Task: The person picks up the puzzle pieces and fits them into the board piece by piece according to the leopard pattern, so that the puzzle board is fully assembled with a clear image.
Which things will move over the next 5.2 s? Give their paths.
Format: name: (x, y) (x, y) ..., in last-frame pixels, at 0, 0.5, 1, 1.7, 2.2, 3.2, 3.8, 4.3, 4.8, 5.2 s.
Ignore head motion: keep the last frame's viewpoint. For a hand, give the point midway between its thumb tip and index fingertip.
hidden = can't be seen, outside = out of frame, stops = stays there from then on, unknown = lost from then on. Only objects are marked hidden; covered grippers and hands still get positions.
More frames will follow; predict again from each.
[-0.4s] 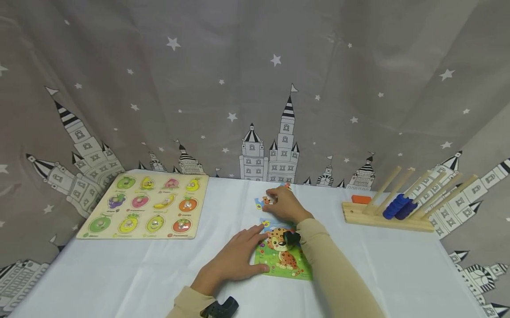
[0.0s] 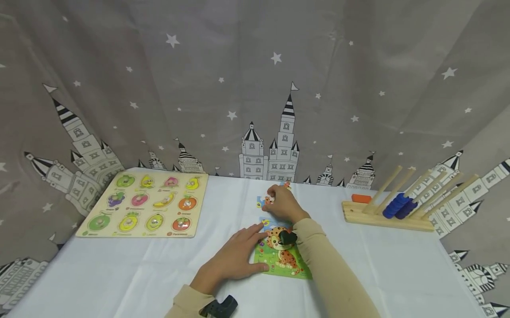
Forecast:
light blue corner puzzle piece: (265, 201) (265, 201) (301, 217) (276, 221) (273, 218) (268, 223) stops
orange leopard-spotted puzzle piece: (287, 185) (287, 185) (287, 185) (287, 185) (287, 185) (287, 185) (287, 185) (284, 188) (280, 189) (276, 193)
right hand: (256, 202) (259, 202) (288, 206) (275, 217) (261, 218) (256, 223) (258, 225) (276, 193) stops

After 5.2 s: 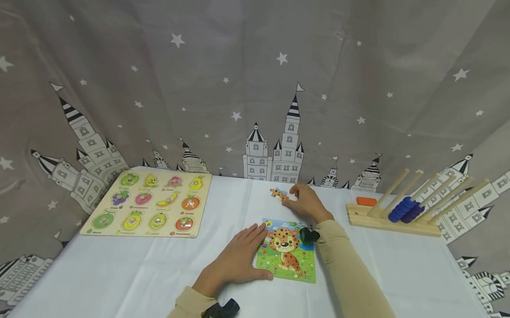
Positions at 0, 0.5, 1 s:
orange leopard-spotted puzzle piece: (280, 194) (281, 193) (288, 222)
right hand: (276, 197) (274, 194) (282, 216)

